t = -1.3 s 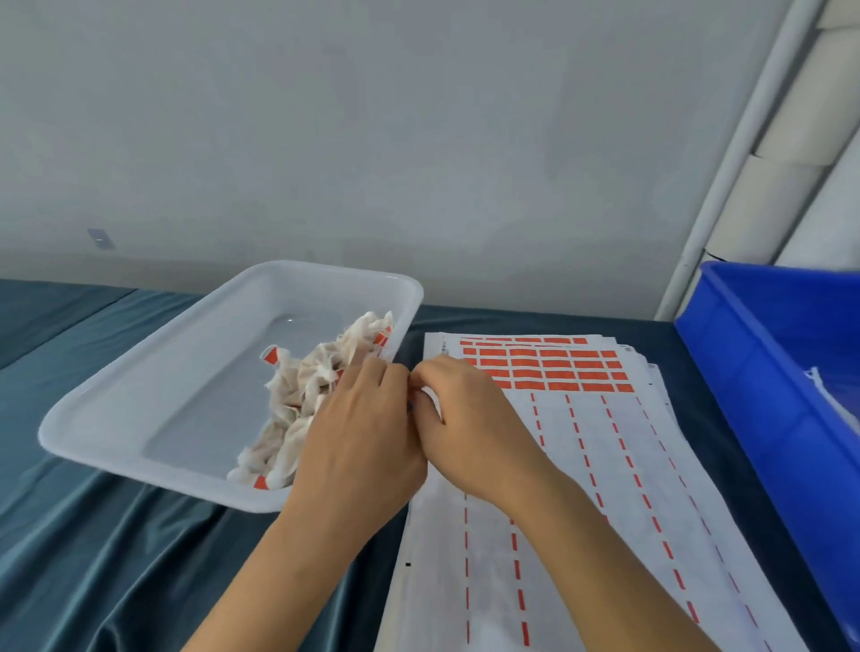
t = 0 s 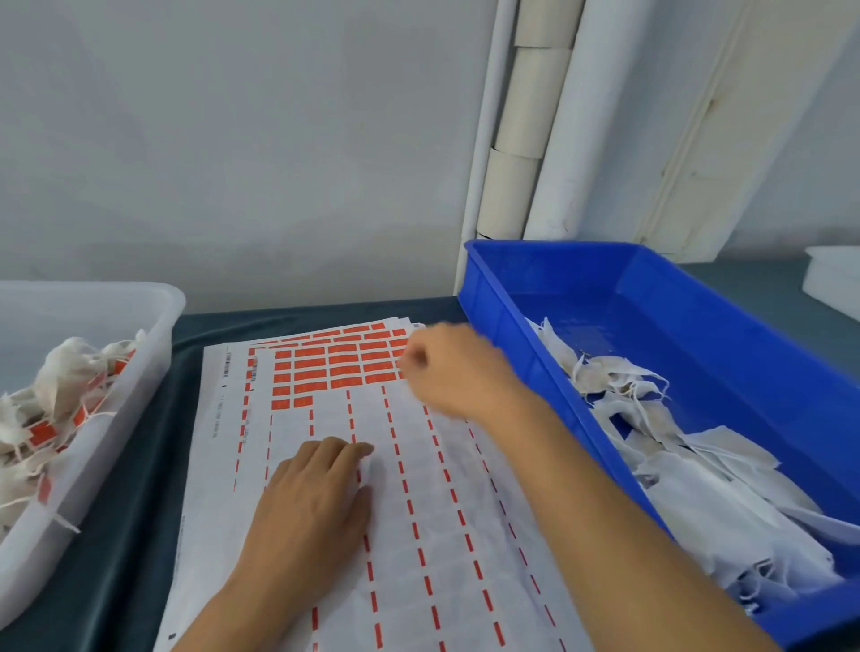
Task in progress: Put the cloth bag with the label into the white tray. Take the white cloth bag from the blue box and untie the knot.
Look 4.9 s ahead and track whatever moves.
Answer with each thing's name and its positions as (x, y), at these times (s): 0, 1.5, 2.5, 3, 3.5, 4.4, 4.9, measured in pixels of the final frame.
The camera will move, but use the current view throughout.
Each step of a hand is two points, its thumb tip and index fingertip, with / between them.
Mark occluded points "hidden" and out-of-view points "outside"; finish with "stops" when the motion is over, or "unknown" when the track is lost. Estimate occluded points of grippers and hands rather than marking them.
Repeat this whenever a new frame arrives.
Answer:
white cloth drawstring bag: hidden (405, 243) (275, 456) (279, 450) (302, 470) (284, 458) (265, 438)
left hand: (379, 478)/(375, 439) (357, 438)/(350, 401) (287, 422)/(282, 434) (304, 424)/(304, 424) (315, 435)/(327, 457) (288, 424)/(313, 444) (255, 405)/(289, 399)
right hand: (404, 358)/(413, 377) (416, 218)/(417, 227) (295, 419)/(299, 410) (320, 413)/(322, 414) (369, 385)/(371, 391) (306, 420)/(309, 415) (296, 429)/(299, 423)

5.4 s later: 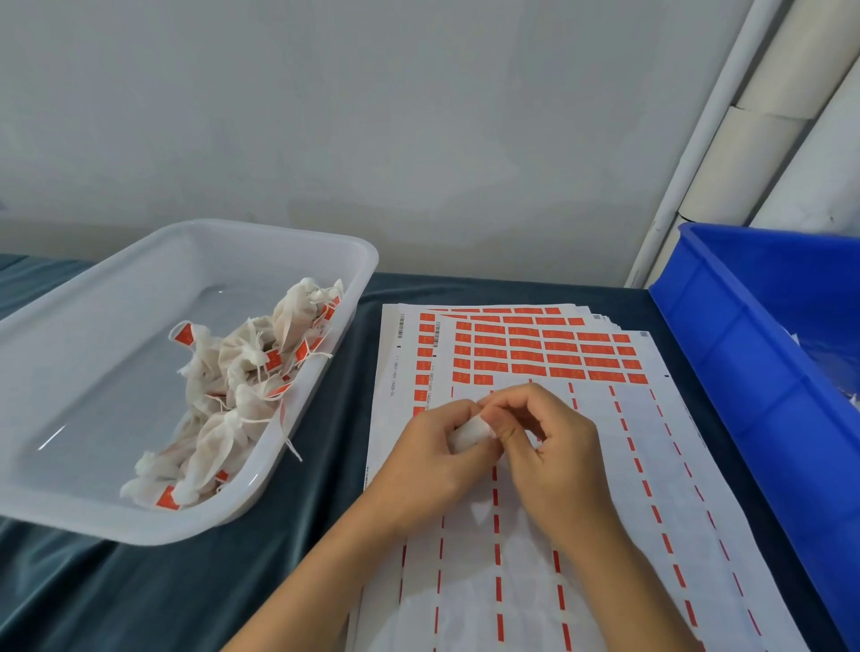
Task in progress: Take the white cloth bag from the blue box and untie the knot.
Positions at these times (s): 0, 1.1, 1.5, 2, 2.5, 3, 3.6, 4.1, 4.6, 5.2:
white cloth drawstring bag: (470, 434) (464, 416) (458, 417) (467, 425) (464, 429) (467, 428) (459, 429) (445, 423) (455, 430) (469, 443)
left hand: (502, 428)/(503, 444) (481, 402)/(486, 409) (481, 403)/(494, 423) (485, 399)/(493, 438) (472, 397)/(490, 432) (487, 407)/(495, 431) (470, 405)/(486, 407) (468, 405)/(479, 410) (495, 424)/(499, 422) (512, 430)/(511, 433)
right hand: (490, 408)/(487, 403) (490, 407)/(481, 410) (496, 403)/(489, 394) (496, 403)/(492, 398) (481, 421)/(486, 398) (485, 419)/(491, 411) (519, 395)/(517, 397) (515, 388)/(502, 387) (534, 388)/(513, 397) (550, 385)/(562, 409)

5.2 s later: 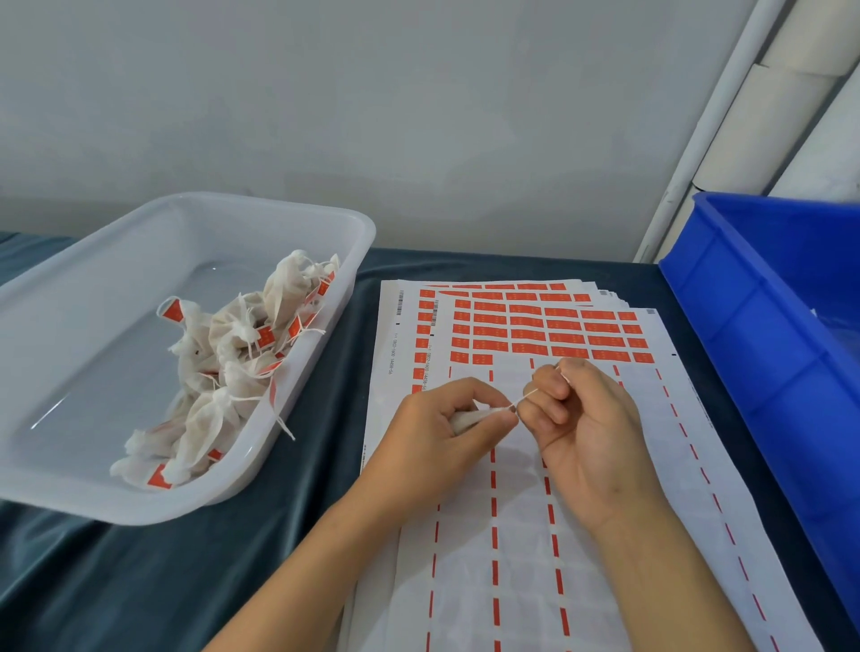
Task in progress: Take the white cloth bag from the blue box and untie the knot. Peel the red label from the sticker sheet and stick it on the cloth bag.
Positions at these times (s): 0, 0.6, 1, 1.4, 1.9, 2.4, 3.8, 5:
white cloth drawstring bag: (469, 421) (462, 428) (430, 408) (418, 409) (422, 411) (428, 412) (427, 410) hidden
left hand: (514, 408)/(513, 410) (463, 382)/(476, 389) (412, 363)/(430, 370) (388, 374)/(404, 378) (393, 375)/(409, 378) (398, 371)/(412, 377) (394, 373)/(410, 375) (427, 368)/(433, 379)
right hand: (554, 361)/(566, 386) (497, 381)/(501, 374) (480, 395)/(497, 361) (431, 350)/(479, 358) (434, 349)/(479, 350) (446, 352)/(480, 349) (460, 351)/(477, 344) (434, 372)/(461, 350)

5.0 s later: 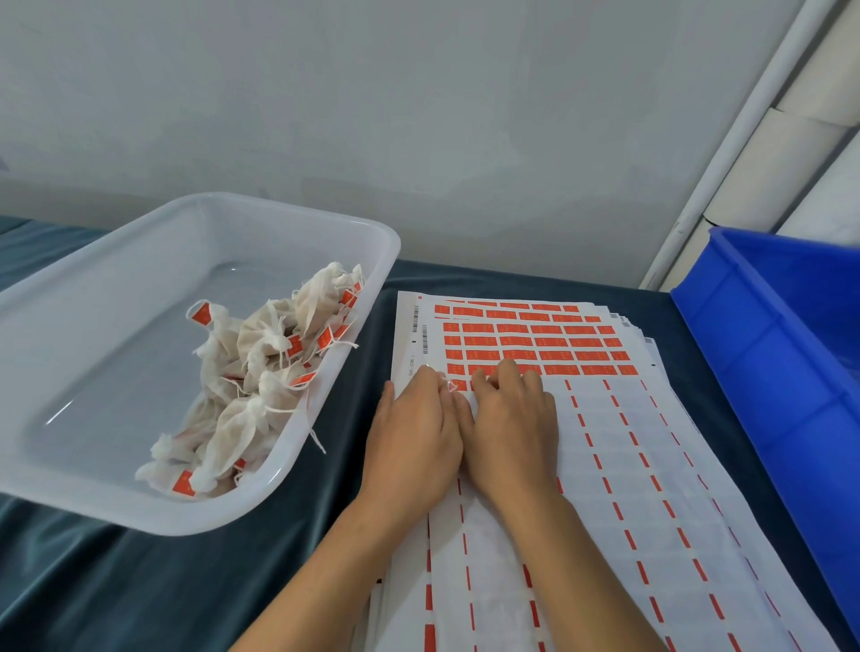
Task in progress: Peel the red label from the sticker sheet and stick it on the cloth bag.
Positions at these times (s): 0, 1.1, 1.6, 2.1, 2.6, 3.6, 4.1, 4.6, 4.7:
left hand: (450, 385)/(455, 396) (431, 373)/(435, 385) (411, 350)/(427, 355) (436, 359)/(446, 370) (422, 355)/(441, 368) (422, 366)/(437, 383) (423, 363)/(445, 380) (414, 360)/(434, 373) (412, 358)/(432, 372)
right hand: (454, 388)/(479, 367) (444, 376)/(472, 373) (442, 371)/(470, 356) (449, 377)/(468, 359) (456, 372)/(472, 350) (458, 376)/(481, 359) (466, 364)/(488, 351) stops

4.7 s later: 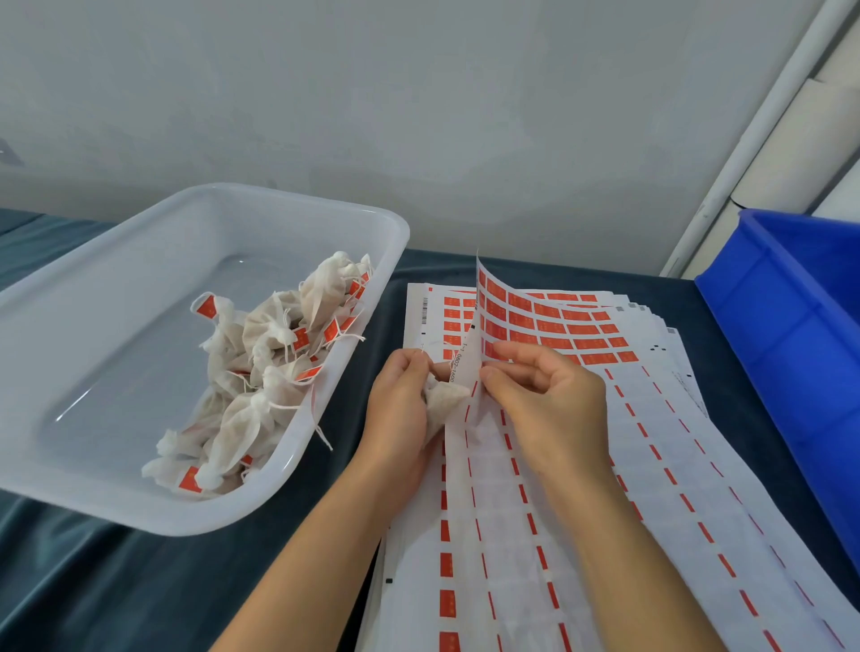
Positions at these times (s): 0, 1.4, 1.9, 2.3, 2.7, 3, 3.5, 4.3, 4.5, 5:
white cloth drawstring bag: (443, 402) hidden hidden (479, 425) hidden hidden hidden (495, 452) stops
red label: hidden (507, 370) (533, 379) (541, 374) (557, 351) (556, 351) (597, 346) (591, 363) (551, 370) (535, 375)
left hand: (422, 351)/(442, 366) (467, 360)/(476, 363) (470, 360)/(477, 371) (480, 364)/(484, 377) (506, 383)/(515, 395) (528, 396)/(536, 408) (530, 406)/(537, 419) (505, 384)/(521, 407) (499, 380)/(516, 400) (509, 381)/(526, 394)
right hand: (482, 361)/(497, 348) (515, 356)/(520, 345) (555, 379)/(545, 373) (561, 389)/(547, 375) (546, 385)/(561, 350) (546, 383)/(560, 351) (577, 377)/(595, 340) (614, 359)/(609, 355) (567, 370)/(572, 346) (552, 387)/(532, 374)

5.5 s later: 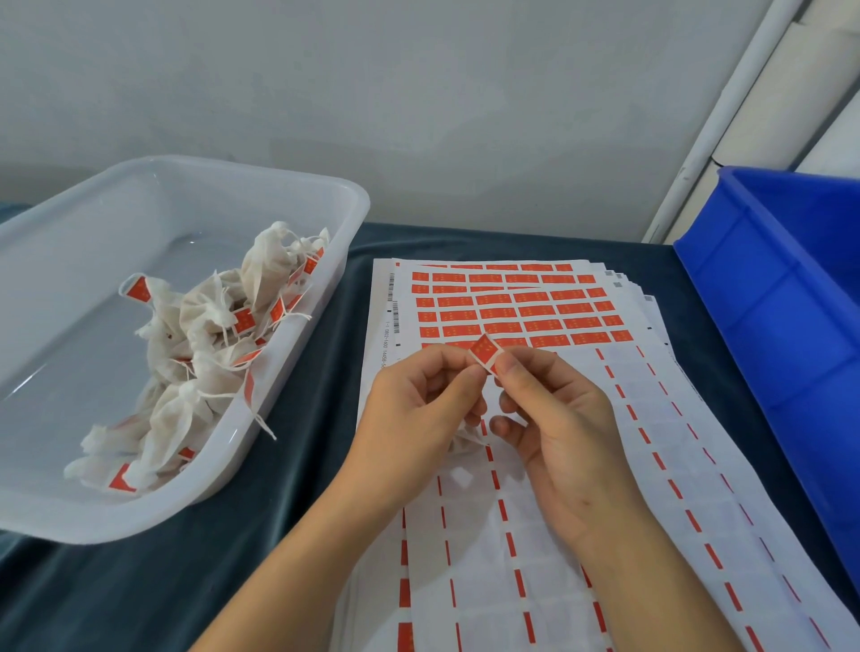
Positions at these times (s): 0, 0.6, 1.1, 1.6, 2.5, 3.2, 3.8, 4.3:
red label: (489, 355) (481, 352) (485, 366) (484, 372) (485, 361) (491, 366) (498, 383) (491, 388)
left hand: (479, 363)/(496, 373) (478, 355)/(491, 381) (480, 359)/(490, 381) (479, 366)/(487, 384) (492, 370)/(485, 367) (495, 369)/(493, 347) (486, 373)/(490, 378) (480, 371)/(488, 378)
right hand: (504, 364)/(491, 354) (498, 359)/(497, 344) (513, 350)/(477, 356) (512, 361)/(483, 361) stops

